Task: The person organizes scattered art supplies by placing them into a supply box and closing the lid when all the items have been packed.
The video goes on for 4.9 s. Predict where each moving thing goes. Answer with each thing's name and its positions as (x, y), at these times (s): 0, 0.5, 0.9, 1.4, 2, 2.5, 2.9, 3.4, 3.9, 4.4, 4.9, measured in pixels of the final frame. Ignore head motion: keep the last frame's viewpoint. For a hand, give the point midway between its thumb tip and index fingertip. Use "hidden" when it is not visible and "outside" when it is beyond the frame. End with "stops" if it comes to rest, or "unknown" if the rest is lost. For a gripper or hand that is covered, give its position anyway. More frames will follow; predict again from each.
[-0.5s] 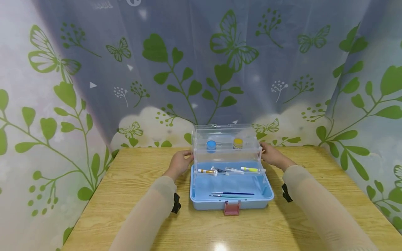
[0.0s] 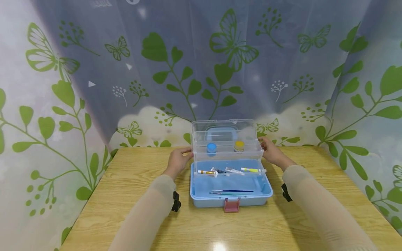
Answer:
left hand: (194, 149) (194, 147) (193, 144) (193, 131) (194, 129) (198, 133) (197, 135) (196, 137) unknown
right hand: (255, 144) (255, 143) (256, 142) (258, 129) (255, 127) (256, 133) (258, 134) (258, 137) (254, 142) (254, 148) (253, 153)

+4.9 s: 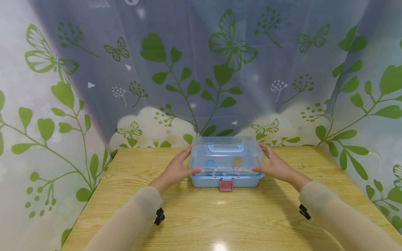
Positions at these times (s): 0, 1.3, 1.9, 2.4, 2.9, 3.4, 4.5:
left hand: (197, 155) (198, 159) (198, 159) (203, 154) (213, 147) unknown

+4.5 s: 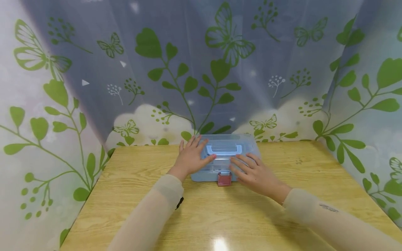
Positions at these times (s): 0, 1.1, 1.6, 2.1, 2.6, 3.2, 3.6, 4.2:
right hand: (233, 171) (227, 178) (231, 181) (229, 179) (227, 168) (225, 168) (226, 169) (227, 172)

